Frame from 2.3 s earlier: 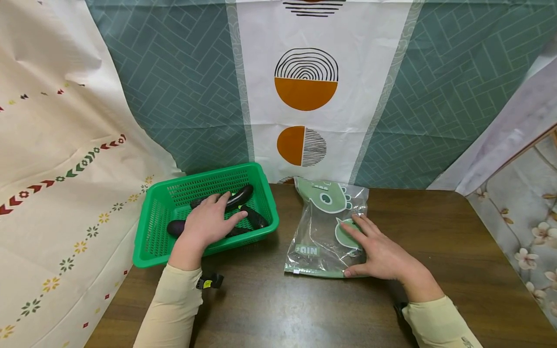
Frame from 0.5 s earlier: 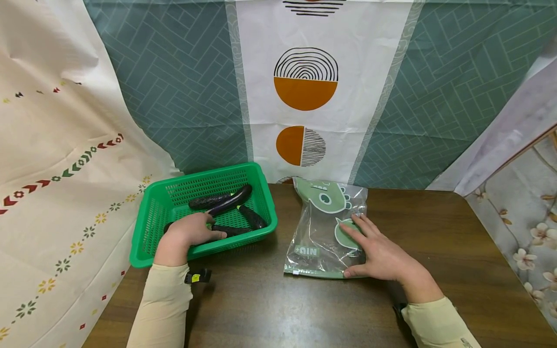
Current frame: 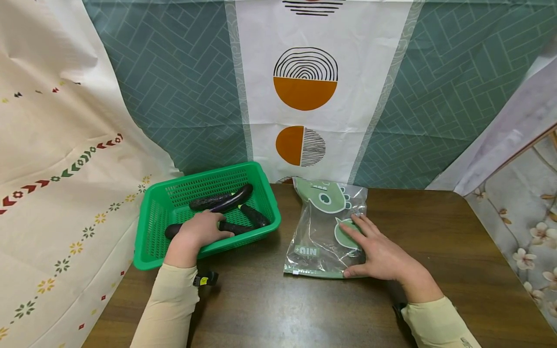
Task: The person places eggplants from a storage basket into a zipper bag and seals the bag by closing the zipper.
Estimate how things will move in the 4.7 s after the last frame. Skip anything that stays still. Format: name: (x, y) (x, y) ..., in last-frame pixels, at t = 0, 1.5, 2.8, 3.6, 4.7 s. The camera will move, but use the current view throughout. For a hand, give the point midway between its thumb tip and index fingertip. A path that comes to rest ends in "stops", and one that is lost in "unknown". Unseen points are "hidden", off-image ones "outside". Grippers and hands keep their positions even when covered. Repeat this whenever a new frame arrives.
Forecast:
dark eggplant with bright green stem: (231, 228) (233, 231) (234, 229) (232, 228) (236, 209)
left hand: (225, 227) (232, 231) (229, 228) (223, 226) (228, 211)

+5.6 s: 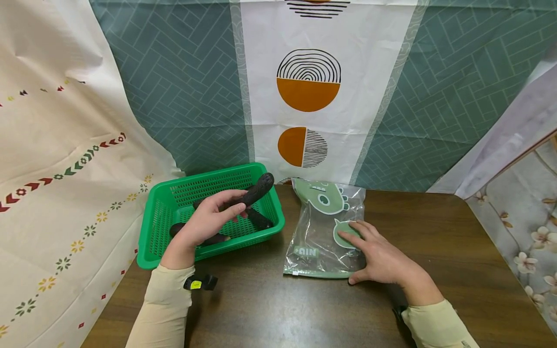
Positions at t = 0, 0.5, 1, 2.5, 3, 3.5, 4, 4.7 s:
dark eggplant with bright green stem: (249, 197) (255, 197) (258, 197) (259, 199) (260, 199) (261, 200) (270, 206) (293, 222)
left hand: (243, 201) (250, 202) (251, 202) (252, 204) (253, 204) (254, 205) (264, 210) (285, 225)
right hand: (340, 256) (341, 258) (341, 259) (339, 255) (339, 254) (338, 249) (339, 246) (339, 244)

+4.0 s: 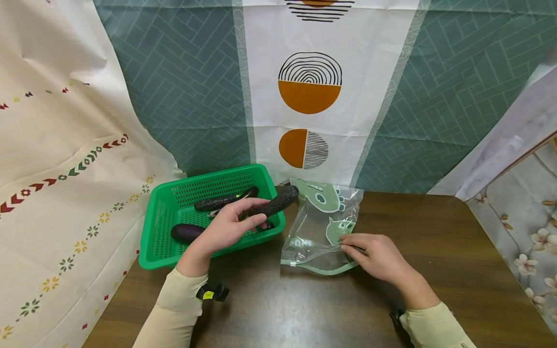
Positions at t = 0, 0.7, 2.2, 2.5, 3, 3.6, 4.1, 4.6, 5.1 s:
dark eggplant with bright green stem: (272, 207) (294, 223) (315, 252) (317, 255) (318, 259) (315, 258) (313, 252) stops
left hand: (265, 211) (287, 226) (304, 250) (305, 253) (308, 259) (308, 261) (305, 256) stops

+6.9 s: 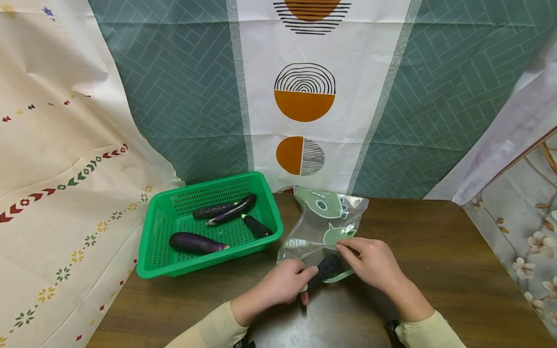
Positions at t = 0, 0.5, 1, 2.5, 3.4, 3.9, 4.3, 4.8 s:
dark eggplant with bright green stem: (320, 273) (319, 273) (320, 273) (325, 262) (322, 254) (321, 249) (320, 247) (318, 244)
left hand: (311, 280) (314, 275) (316, 278) (324, 286) (322, 285) (323, 284) (321, 282) (324, 278)

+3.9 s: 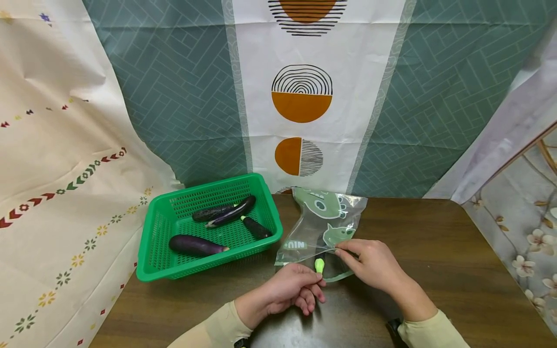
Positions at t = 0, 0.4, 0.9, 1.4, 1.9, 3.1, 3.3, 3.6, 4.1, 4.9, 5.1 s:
left hand: (323, 285) (321, 283) (323, 278) (325, 278) (321, 269) (284, 230) (280, 228) (275, 222) (266, 213) (261, 208) (258, 209)

